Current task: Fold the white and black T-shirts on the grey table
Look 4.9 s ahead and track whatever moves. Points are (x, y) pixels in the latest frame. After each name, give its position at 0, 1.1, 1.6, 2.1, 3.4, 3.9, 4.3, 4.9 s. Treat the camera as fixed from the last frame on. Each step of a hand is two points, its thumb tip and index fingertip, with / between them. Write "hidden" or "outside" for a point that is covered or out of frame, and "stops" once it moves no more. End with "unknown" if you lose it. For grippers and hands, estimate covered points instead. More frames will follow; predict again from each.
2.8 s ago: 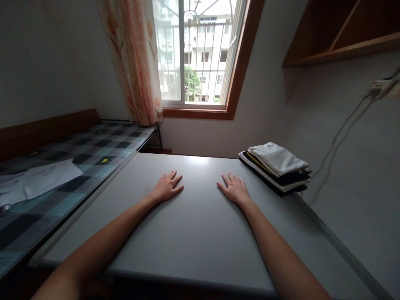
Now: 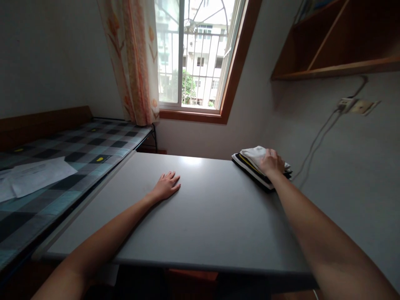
cream white T-shirt: (258, 156) (200, 164) (168, 167) (153, 168) stops
black T-shirt with yellow and white print: (249, 163) (249, 163) (249, 163) (265, 164) (151, 149) (144, 164) (134, 164) (130, 168)
plain black T-shirt: hidden hidden hidden hidden (259, 167) (248, 174) (233, 183) (203, 201)
right hand: (260, 157)/(261, 153) (215, 119)/(216, 125) (246, 148)/(247, 150) (269, 170)/(269, 169) (251, 142)/(251, 143) unknown

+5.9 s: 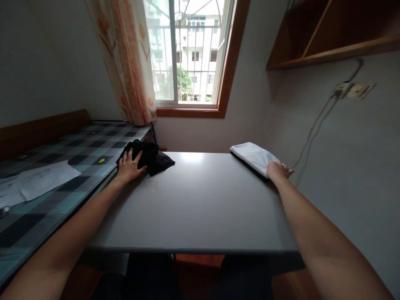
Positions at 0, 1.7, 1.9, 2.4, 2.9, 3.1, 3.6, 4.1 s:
plain black T-shirt: (147, 157) (169, 157) (169, 157) (169, 157) (169, 157) hidden hidden hidden
white T-shirt: (255, 157) (142, 159) (143, 158) (142, 155) (139, 154) (139, 154) (139, 154) hidden
black T-shirt with pink lettering: (251, 169) (251, 169) (251, 169) (250, 156) (244, 140) (215, 150) (158, 139) (142, 162)
left hand: (146, 165)/(141, 151) (151, 165)/(152, 149) (153, 165)/(152, 149) (154, 163)/(151, 148) (159, 159)/(157, 145) (191, 166)/(192, 138) (144, 106)/(127, 86) (151, 161)/(145, 142)
right hand: (272, 167)/(268, 165) (260, 166)/(263, 164) (266, 168)/(273, 170) (272, 169)/(268, 173) (269, 103)/(265, 111) (230, 93)/(225, 103) (222, 111)/(222, 112) (221, 157)/(221, 156)

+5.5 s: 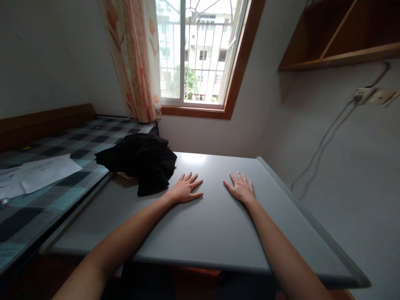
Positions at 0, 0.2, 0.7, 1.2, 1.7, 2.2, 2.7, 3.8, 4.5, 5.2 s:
black T-shirt with pink lettering: (141, 159) (141, 159) (141, 159) (141, 159) (141, 159) (141, 159) (141, 159) (200, 186) stops

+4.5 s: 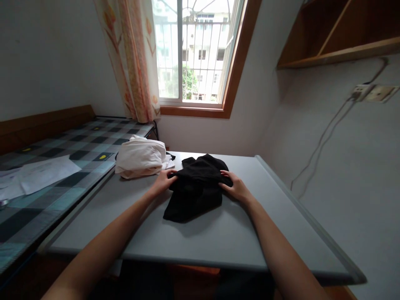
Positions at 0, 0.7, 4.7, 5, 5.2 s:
black T-shirt with pink lettering: (197, 184) (198, 184) (292, 163) (247, 208) (241, 216)
left hand: (181, 177)/(179, 174) (183, 175)/(183, 177) (146, 53)/(153, 64) (185, 162)/(185, 155) (202, 170)/(201, 171)
right hand: (220, 183)/(220, 172) (235, 174)/(234, 173) outside unknown

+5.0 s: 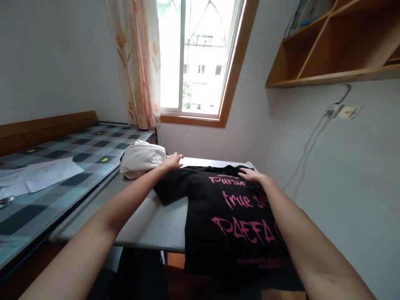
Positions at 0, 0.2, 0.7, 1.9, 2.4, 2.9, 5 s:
black T-shirt with pink lettering: (238, 208) (233, 216) (238, 217) (237, 217) (238, 217) (236, 218) (232, 221)
left hand: (183, 165)/(183, 159) (198, 173)/(197, 174) (194, 167)/(193, 166) (193, 166)/(192, 164) (198, 166)/(194, 165) (203, 158)/(201, 159) (203, 159)/(202, 159)

